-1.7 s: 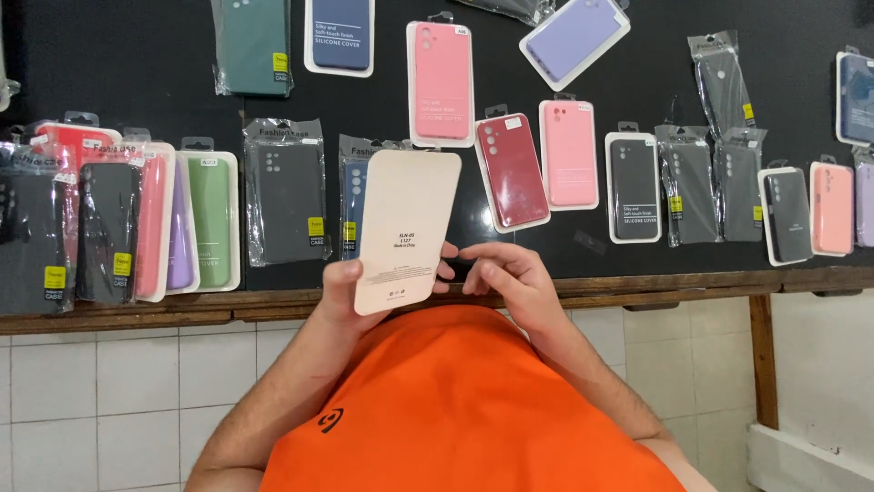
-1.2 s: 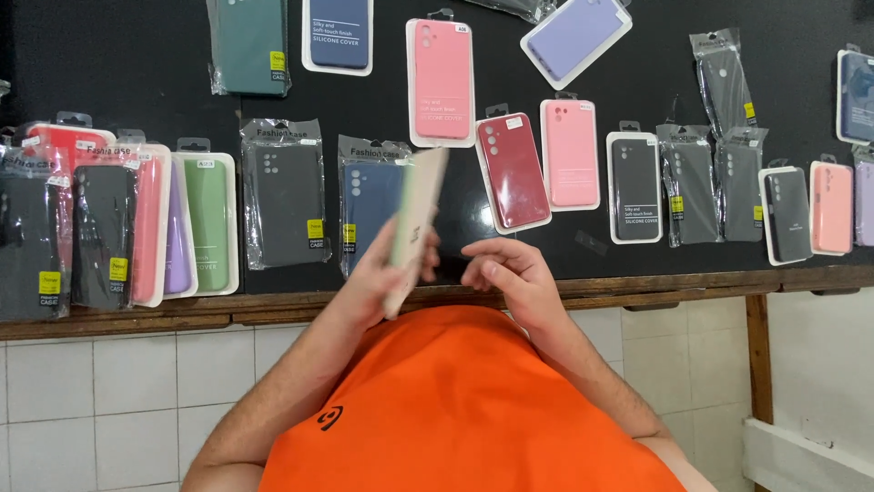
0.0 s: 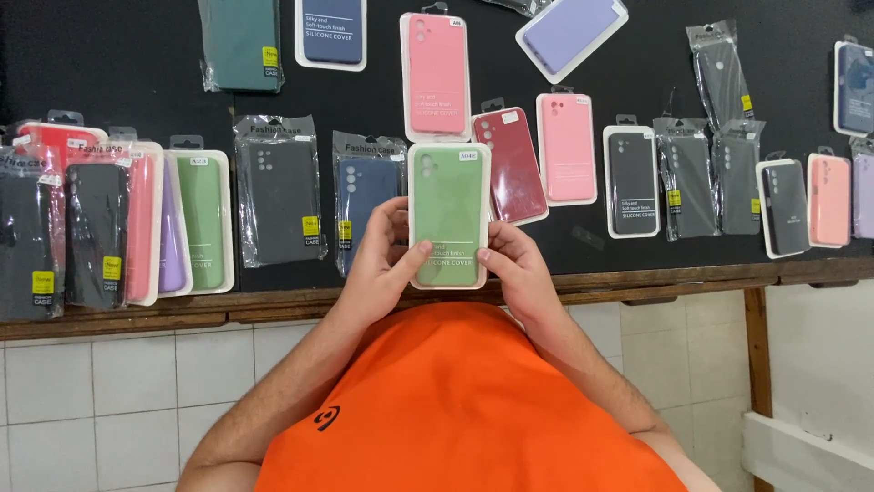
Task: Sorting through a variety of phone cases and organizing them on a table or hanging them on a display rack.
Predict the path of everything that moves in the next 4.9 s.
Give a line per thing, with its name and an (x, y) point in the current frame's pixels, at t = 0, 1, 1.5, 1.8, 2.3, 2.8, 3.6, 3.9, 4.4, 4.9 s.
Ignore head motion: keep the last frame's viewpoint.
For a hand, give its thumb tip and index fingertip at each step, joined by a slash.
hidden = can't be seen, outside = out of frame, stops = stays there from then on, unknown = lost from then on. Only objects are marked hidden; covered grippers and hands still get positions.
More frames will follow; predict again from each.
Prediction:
green silicone case in white package: (448, 216) (443, 238) (447, 224) (447, 221) (446, 221) (428, 250) (418, 248) (432, 222) (435, 219) (444, 219)
left hand: (427, 245)/(412, 201) (399, 241)/(421, 241) (405, 228)/(420, 245) (404, 223)/(419, 239) (403, 230)/(410, 213) (447, 289)/(435, 224) (457, 300)/(401, 201) (422, 253)/(401, 194) (426, 249)/(403, 188) (412, 271)/(422, 234)
right hand: (476, 250)/(472, 237) (476, 272)/(462, 258) (483, 252)/(472, 242) (492, 235)/(478, 241) (495, 240)/(479, 244) (449, 289)/(445, 286) (437, 317)/(440, 267) (470, 261)/(457, 253) (472, 259)/(472, 214) (465, 253)/(483, 210)

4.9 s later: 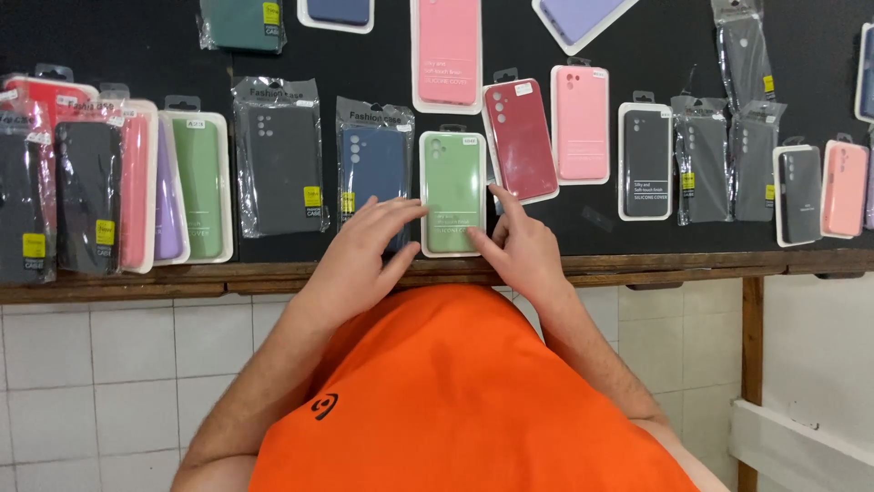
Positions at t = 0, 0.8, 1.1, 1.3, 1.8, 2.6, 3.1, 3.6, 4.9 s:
left hand: (417, 247)/(429, 209) (431, 270)/(438, 231) (431, 273)/(437, 237) (418, 282)/(421, 244) (421, 309)/(417, 273) (294, 314)/(290, 267) (162, 280)/(152, 221) (164, 259)/(157, 193) (157, 267)/(175, 220)
right hand: (471, 231)/(491, 187) (475, 234)/(488, 204) (486, 231)/(495, 207) (493, 233)/(494, 217) (475, 245)/(476, 237) (441, 259)/(442, 238) (232, 267)/(228, 240) (222, 249)/(223, 204) (304, 218)/(302, 178)

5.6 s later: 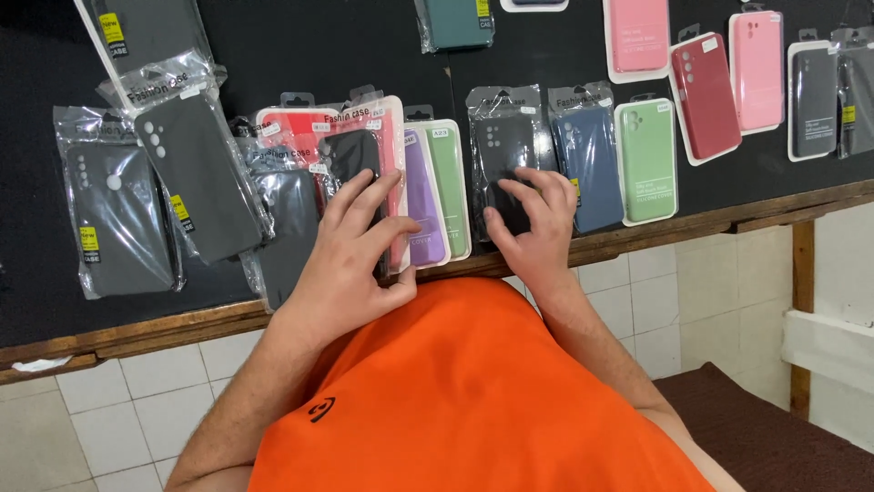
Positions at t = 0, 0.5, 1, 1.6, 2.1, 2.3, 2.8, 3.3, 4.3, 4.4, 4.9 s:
black case in clear Fashion Case bag: (508, 154) (508, 154) (508, 154) (508, 154) (546, 159) (674, 195) (810, 211) (828, 186) (856, 166) (863, 167) outside
left hand: (408, 271)/(417, 228) (440, 274)/(451, 227) (490, 287)/(511, 248) (538, 225)/(523, 163) (560, 226)/(552, 159) (644, 256)/(669, 194) (785, 259)/(821, 185) (797, 206)/(792, 189) (846, 178)/(838, 157) (860, 177)/(846, 156) outside
right hand: (489, 205)/(500, 184) (491, 219)/(507, 189) (549, 228)/(560, 210) (643, 198)/(657, 183) (690, 195)/(698, 187) (705, 224)/(709, 188) (804, 222)/(829, 185) (852, 194)/(850, 147) outside/(871, 162) outside/(868, 165) outside

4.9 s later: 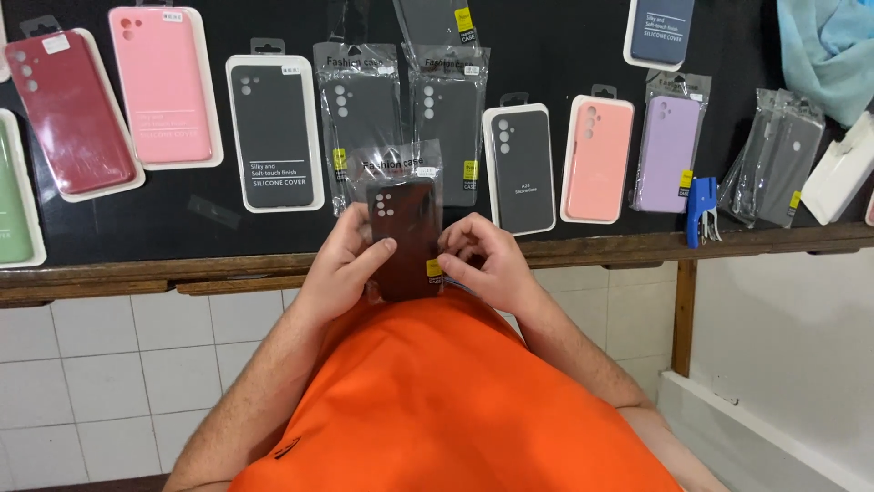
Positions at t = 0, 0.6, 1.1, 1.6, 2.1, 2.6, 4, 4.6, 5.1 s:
black case in clear Fashion Case bag: (403, 227) (399, 206) (418, 193) (460, 177) (462, 177) (480, 177) (554, 275) (688, 318) (758, 243)
left hand: (391, 246)/(393, 224) (386, 220)/(386, 197) (408, 219)/(403, 196) (450, 198)/(446, 179) (460, 211)/(461, 187) (475, 205)/(473, 195) (532, 302)/(546, 285) (676, 340)/(674, 323) (735, 259)/(747, 237)
right hand: (440, 262)/(448, 248) (468, 265)/(475, 258) (491, 241)/(488, 229) (488, 243)/(473, 229) (489, 239)/(475, 225) (493, 237)/(483, 225) (546, 329)/(571, 295) (661, 372)/(668, 336) (739, 318)/(747, 291)

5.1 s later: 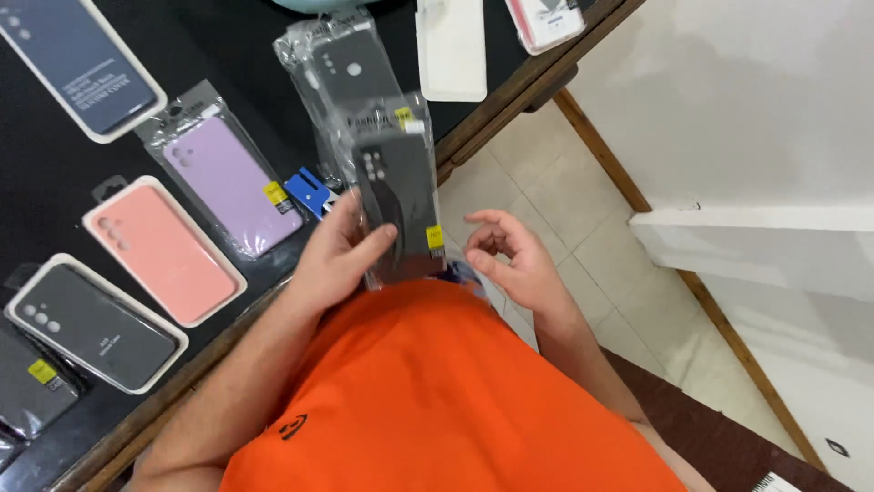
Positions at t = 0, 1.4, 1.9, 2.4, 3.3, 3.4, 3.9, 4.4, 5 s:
black case in clear Fashion Case bag: (396, 194) (436, 41) (410, 29) (402, 32) (405, 24) (406, 24) (409, 28) (325, 58) (204, 156)
clear case with white insert in bag: (549, 19) outside outside outside outside outside outside outside outside
red silicone case in white package: (522, 23) (522, 23) (522, 23) (522, 23) (522, 23) (522, 23) (522, 23) outside outside
left hand: (390, 225)/(388, 193) (451, 73)/(427, 35) (429, 59)/(404, 26) (423, 63)/(400, 34) (425, 55)/(406, 29) (426, 56)/(407, 30) (430, 59)/(412, 32) (360, 97)/(315, 61) (238, 194)/(172, 174)
right hand: (466, 257)/(468, 217) outside (522, 53)/outside (556, 10)/outside outside (571, 5)/outside (527, 33)/outside (517, 37)/outside outside

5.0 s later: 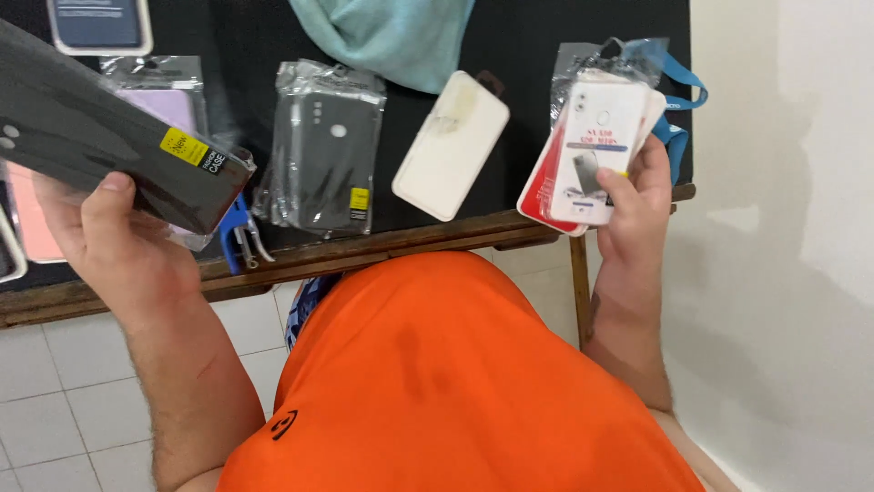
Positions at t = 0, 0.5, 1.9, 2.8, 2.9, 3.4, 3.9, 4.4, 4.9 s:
black case in clear Fashion Case bag: (109, 130) (105, 154) (269, 219) (252, 214) (242, 200) (195, 237) (74, 354) outside outside
clear case with white insert in bag: (598, 144) (504, 165) (327, 195) (315, 199) (310, 199) (285, 213) (280, 186) (89, 308) outside
red silicone case in white package: (557, 171) (338, 180) outside outside outside (32, 307) (83, 333) outside outside
left hand: (118, 183)/(62, 129) (122, 206)/(110, 164) (260, 247)/(272, 204) (245, 235)/(266, 202) (227, 227)/(243, 191) (195, 264)/(194, 228) (104, 372)/(74, 348) outside outside
right hand: (605, 163)/(627, 133) (500, 200)/(529, 150) (303, 227)/(342, 174) (303, 235)/(327, 176) (308, 234)/(334, 174) (298, 245)/(272, 178) (311, 198)/(262, 141) (106, 313)/(36, 268) outside

